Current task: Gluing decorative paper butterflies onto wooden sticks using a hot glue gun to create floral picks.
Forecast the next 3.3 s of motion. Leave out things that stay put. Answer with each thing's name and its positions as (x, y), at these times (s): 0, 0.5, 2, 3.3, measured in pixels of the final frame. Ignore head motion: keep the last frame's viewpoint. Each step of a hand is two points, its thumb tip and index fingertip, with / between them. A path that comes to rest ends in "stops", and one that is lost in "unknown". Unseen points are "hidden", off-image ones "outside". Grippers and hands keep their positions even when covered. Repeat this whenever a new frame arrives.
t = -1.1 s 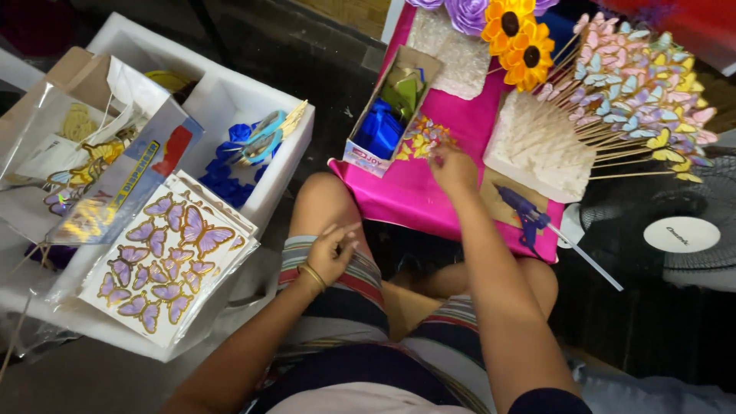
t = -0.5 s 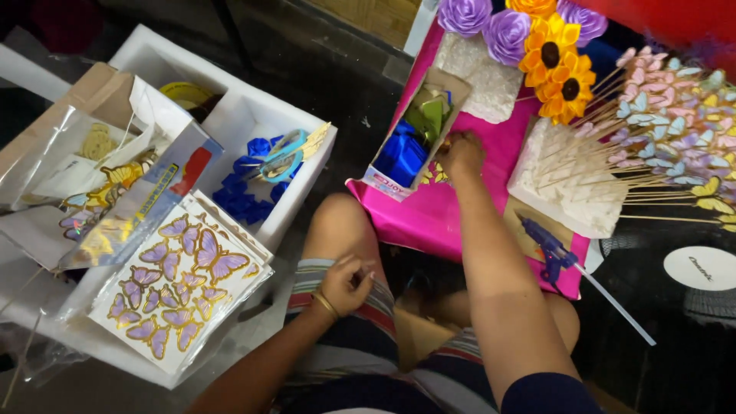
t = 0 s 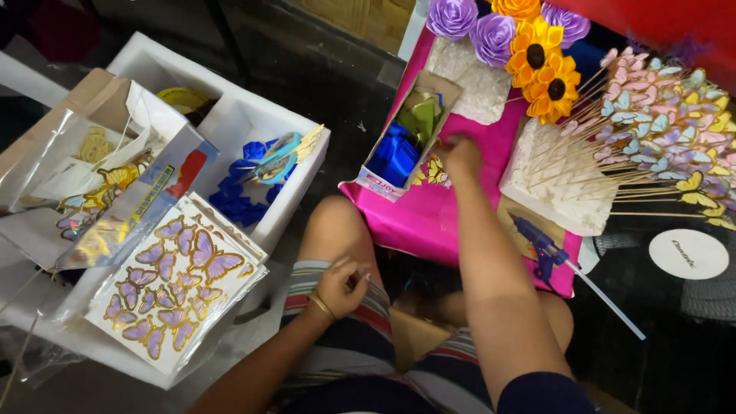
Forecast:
blue hot glue gun: (541, 245) (541, 245) (550, 249) (527, 342)
left hand: (369, 274)/(361, 278) (370, 274)/(363, 276) (458, 296)/(461, 291) (449, 293)/(455, 302)
right hand: (431, 150)/(444, 145) (448, 151)/(449, 150) (537, 257)/(556, 249) (507, 346)/(525, 343)

